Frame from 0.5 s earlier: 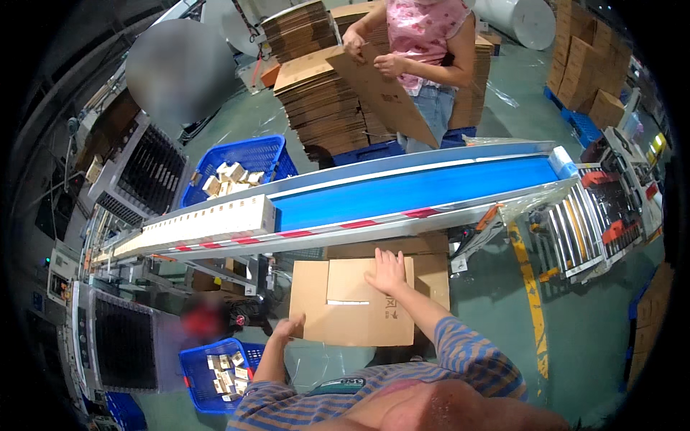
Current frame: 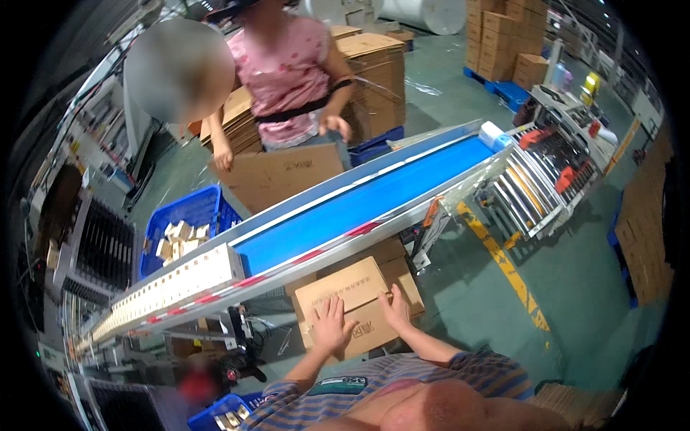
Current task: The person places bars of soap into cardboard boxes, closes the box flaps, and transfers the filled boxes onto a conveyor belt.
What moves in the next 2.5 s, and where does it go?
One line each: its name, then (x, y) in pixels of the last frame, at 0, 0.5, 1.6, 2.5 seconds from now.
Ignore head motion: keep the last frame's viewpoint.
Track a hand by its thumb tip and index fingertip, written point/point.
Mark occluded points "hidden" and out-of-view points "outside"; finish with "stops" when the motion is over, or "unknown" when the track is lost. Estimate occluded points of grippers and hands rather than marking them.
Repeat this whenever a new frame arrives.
brown cardboard box: (349, 309) (374, 302) (542, 230) (535, 158)
left hand: (349, 319)/(340, 303) (325, 305)/(327, 302) (502, 213)/(506, 222) (527, 163)/(519, 162)
right hand: (378, 297)/(394, 285) (405, 272)/(413, 269) (572, 214)/(570, 225) (540, 150)/(545, 145)

